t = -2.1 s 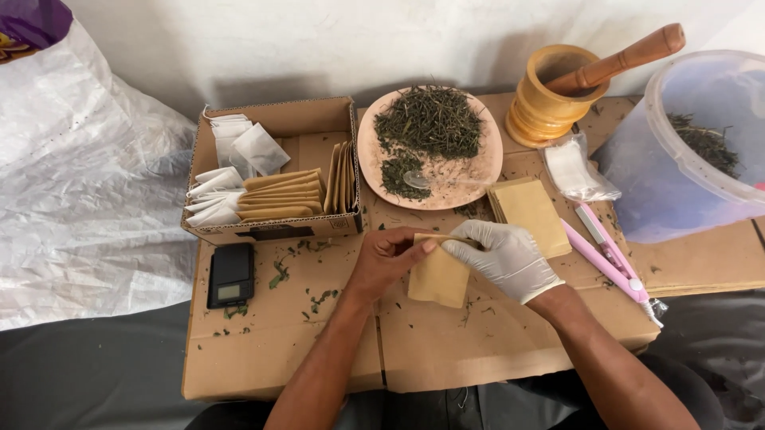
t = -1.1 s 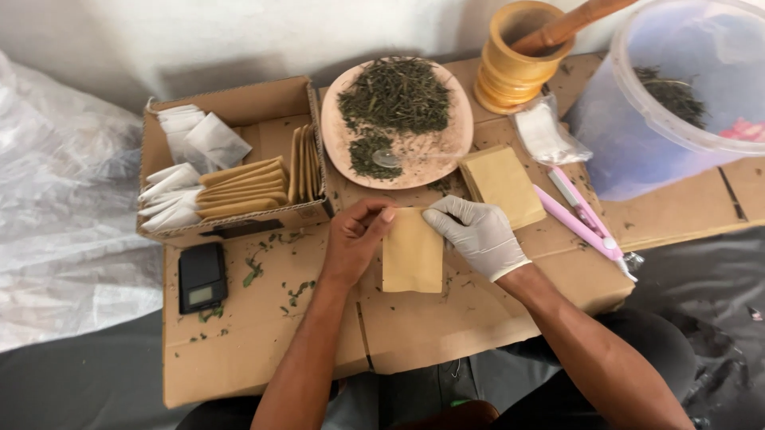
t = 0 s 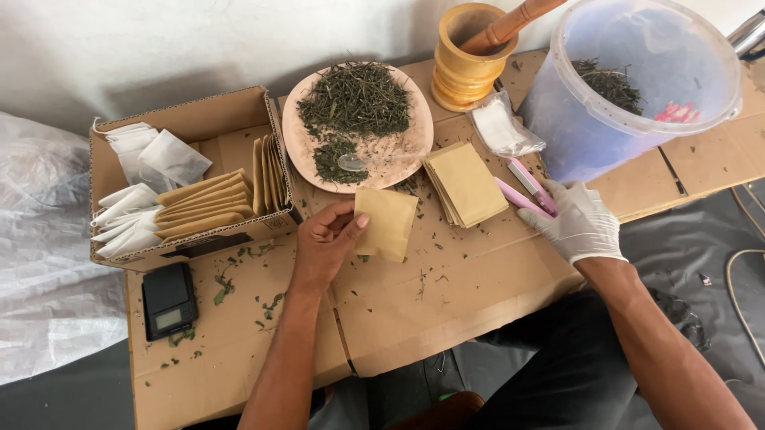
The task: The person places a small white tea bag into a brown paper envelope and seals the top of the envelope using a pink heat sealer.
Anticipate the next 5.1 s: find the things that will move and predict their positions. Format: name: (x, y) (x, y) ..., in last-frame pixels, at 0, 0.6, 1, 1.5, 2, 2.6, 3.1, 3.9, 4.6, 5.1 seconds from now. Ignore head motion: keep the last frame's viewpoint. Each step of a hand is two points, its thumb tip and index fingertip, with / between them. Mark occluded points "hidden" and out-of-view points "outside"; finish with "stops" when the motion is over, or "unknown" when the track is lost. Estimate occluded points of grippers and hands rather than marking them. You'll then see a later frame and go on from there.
pink heat sealer: (533, 198) (551, 177) (477, 201) (575, 136) (459, 162) (400, 201) (397, 201) (393, 214) (390, 214) (387, 199)
right hand: (522, 212)/(542, 180) (552, 199)/(566, 172) (488, 222)/(476, 189) (564, 158)/(579, 118) (473, 193)/(468, 139) (400, 227)/(407, 190) (400, 220)/(402, 192) (403, 229)/(401, 203) (407, 226)/(402, 201) (402, 213)/(398, 187)

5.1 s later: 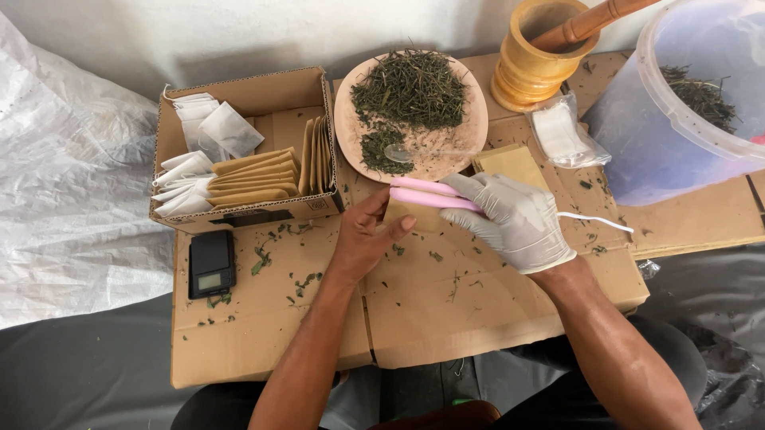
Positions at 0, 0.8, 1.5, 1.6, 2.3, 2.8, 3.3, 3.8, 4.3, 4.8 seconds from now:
brown paper envelope: (416, 215) (421, 206) (419, 209) (417, 212) (410, 219) (412, 220) (417, 225) (417, 226) (418, 232) (417, 236)
pink heat sealer: (436, 195) (445, 181) (443, 184) (440, 190) (432, 200) stops
left hand: (416, 220)/(408, 181) (419, 223)/(419, 211) (420, 226)/(417, 211) (419, 225)/(416, 209) (403, 226)/(405, 218) (406, 224)/(407, 217) (409, 227)/(409, 224) (410, 229)/(412, 221) (416, 226)/(413, 231) (417, 216)/(417, 226)
right hand: (449, 212)/(448, 184) (452, 194)/(455, 169) (451, 197)/(454, 170) (448, 202)/(449, 174) (440, 213)/(443, 187) (442, 215)/(446, 192) (441, 215)/(442, 190) (438, 214)/(438, 190) (439, 217)/(439, 194) (433, 219)/(434, 197)

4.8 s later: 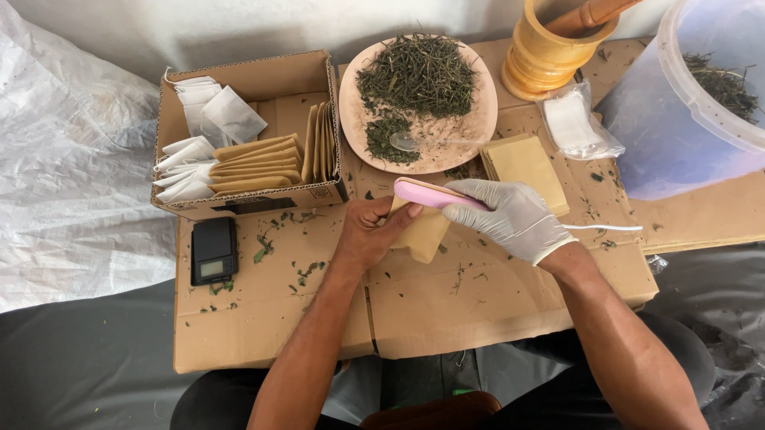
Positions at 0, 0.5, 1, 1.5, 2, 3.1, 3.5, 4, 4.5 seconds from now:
left hand: (422, 207)/(422, 217) (436, 227)/(431, 224) (434, 224)/(431, 222) (424, 218)/(416, 233) (423, 216)/(417, 233) (420, 217)/(412, 237) (418, 216)/(409, 238) (426, 223)/(420, 231) (407, 199)/(401, 233)

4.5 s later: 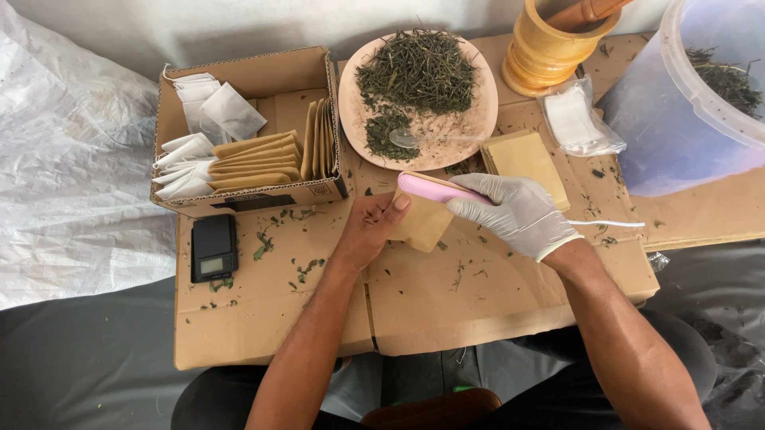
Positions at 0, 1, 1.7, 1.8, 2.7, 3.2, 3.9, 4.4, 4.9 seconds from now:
brown paper envelope: (422, 219) (422, 216) (419, 214) (420, 214) (425, 223) (427, 209) (400, 197) (263, 97) (290, 112)
pink heat sealer: (445, 191) (444, 187) (438, 184) (439, 184) (455, 191) (600, 160) (595, 203) stops
left hand: (407, 195)/(401, 229) (416, 193)/(421, 171) (400, 192)/(414, 190) (406, 191)/(420, 187) (410, 192)/(426, 214) (404, 193)/(396, 224) (382, 184)/(364, 220) (238, 69)/(234, 109) (268, 86)/(267, 112)
right hand: (442, 204)/(443, 183) (448, 205)/(453, 180) (447, 198)/(448, 173) (447, 196)/(448, 173) (463, 208)/(466, 174) (597, 189)/(605, 128) (586, 219)/(612, 224) (568, 203)/(604, 228) (567, 204)/(582, 193)

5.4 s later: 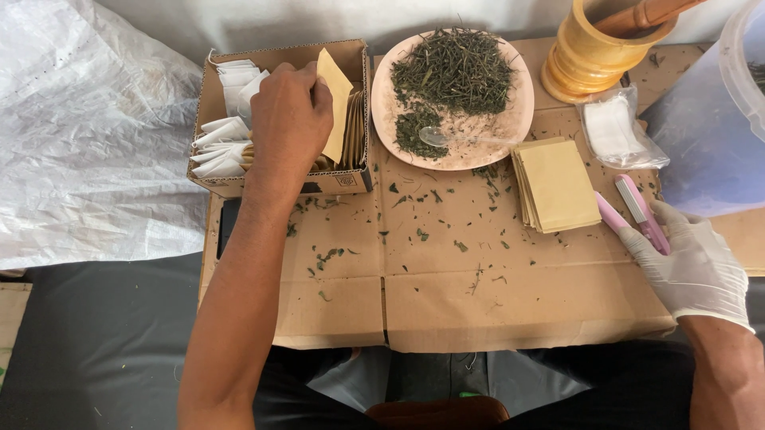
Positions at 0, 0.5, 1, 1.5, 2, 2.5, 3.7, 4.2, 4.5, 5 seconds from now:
brown paper envelope: (335, 104) (335, 100) (340, 100) (346, 117) (336, 133) stops
left hand: (319, 80)/(318, 80) (322, 77)/(322, 63) (333, 99)/(326, 70) (346, 114)/(342, 76) (343, 92)/(339, 63) (360, 130)/(341, 62) (261, 105)/(293, 93) (237, 114)/(261, 91) (206, 133)/(230, 108) (239, 149)/(238, 142)
right hand: (600, 216)/(618, 197) (620, 219)/(640, 218) (627, 224)/(644, 213) (628, 226)/(647, 206) (629, 227)/(649, 205) (630, 225)/(646, 204) (657, 220)/(673, 201) unknown

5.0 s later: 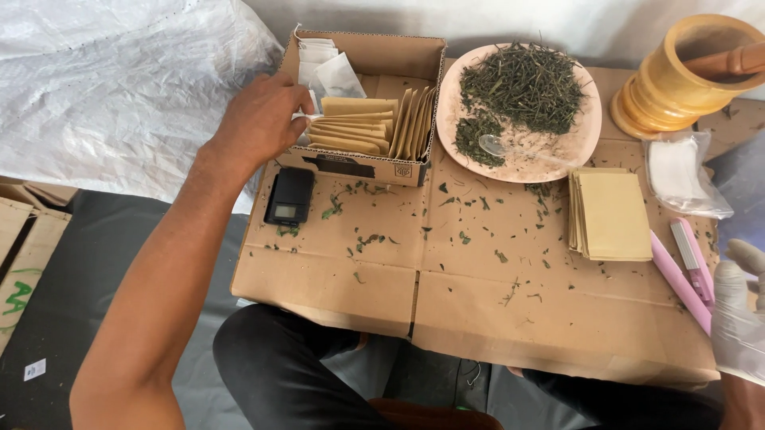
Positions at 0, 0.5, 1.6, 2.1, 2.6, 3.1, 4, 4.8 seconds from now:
small white tea bag: (306, 112) (305, 103) (331, 49) (332, 65) (327, 69) (321, 72) (332, 86) (332, 86)
left hand: (308, 122)/(307, 116) (291, 109)/(296, 113) (307, 26)/(332, 24) (306, 53)/(327, 55) (355, 79)/(374, 76) (367, 91)/(372, 100) (366, 126)/(355, 131) (373, 142)/(379, 137)
right hand: (731, 268)/(733, 245) (722, 266)/(728, 244) (716, 266)/(719, 245) (712, 264)/(719, 245) (709, 265)/(716, 242) (705, 267)/(711, 242) (704, 269)/(710, 243) (701, 266)/(702, 242)

